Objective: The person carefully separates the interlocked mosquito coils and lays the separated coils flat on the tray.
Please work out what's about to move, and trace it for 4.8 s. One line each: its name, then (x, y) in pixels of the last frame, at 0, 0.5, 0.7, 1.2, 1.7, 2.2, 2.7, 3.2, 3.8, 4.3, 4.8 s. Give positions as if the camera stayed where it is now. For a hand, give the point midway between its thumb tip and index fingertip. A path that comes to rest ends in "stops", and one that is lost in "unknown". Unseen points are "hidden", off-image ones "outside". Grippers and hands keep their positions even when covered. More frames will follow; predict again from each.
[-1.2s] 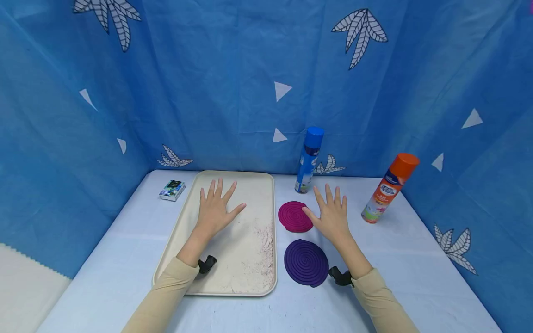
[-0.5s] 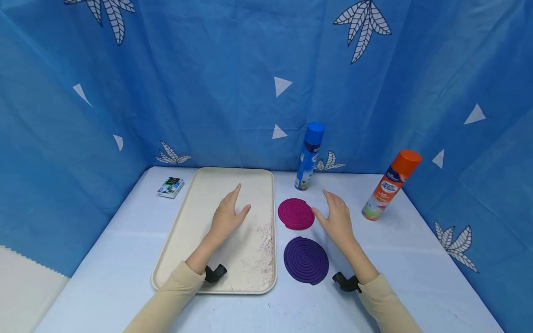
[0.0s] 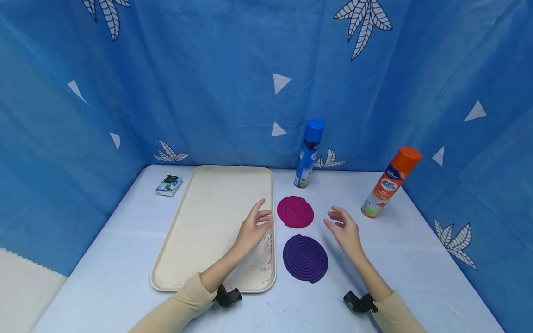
purple mosquito coil: (305, 258) (305, 258) (305, 258) (308, 255) (287, 220) (265, 199) (261, 196) (219, 184) (213, 195) stops
purple mosquito coil: (306, 258) (306, 258) (306, 258) (309, 255) (288, 221) (266, 200) (267, 200) (270, 199) (265, 203) (252, 194) (252, 195)
left hand: (267, 210) (286, 240) (291, 248) (287, 248) (264, 213) (241, 193) (234, 188) (195, 184) (192, 194) stops
right hand: (329, 215) (326, 238) (325, 244) (324, 242) (312, 209) (295, 190) (293, 191) (294, 191) (288, 196) (271, 190) (272, 189)

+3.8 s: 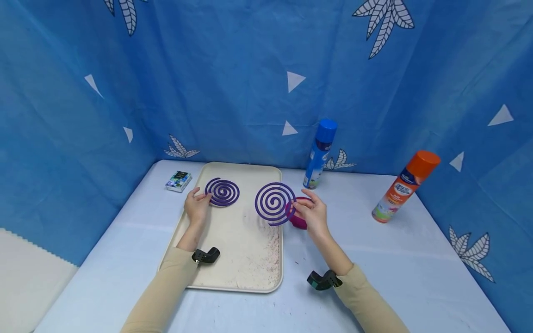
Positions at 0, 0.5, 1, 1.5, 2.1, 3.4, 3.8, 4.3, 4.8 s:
purple mosquito coil: (275, 203) (261, 193) stops
pink mosquito coil: (301, 214) (301, 214) (301, 214) (301, 214) (308, 215) (273, 213) (270, 213) (245, 212) (215, 226)
pink mosquito coil: (302, 214) (302, 214) (302, 214) (302, 214) (309, 215) (273, 213) (274, 216) (277, 216) (270, 223)
left hand: (201, 191) (197, 189) (200, 189) (264, 197) (297, 207) (247, 202) (242, 204) (217, 205) (191, 215)
right hand: (298, 196) (280, 189) (281, 189) (307, 197) (321, 209) (296, 205) (294, 207) (297, 207) (291, 213)

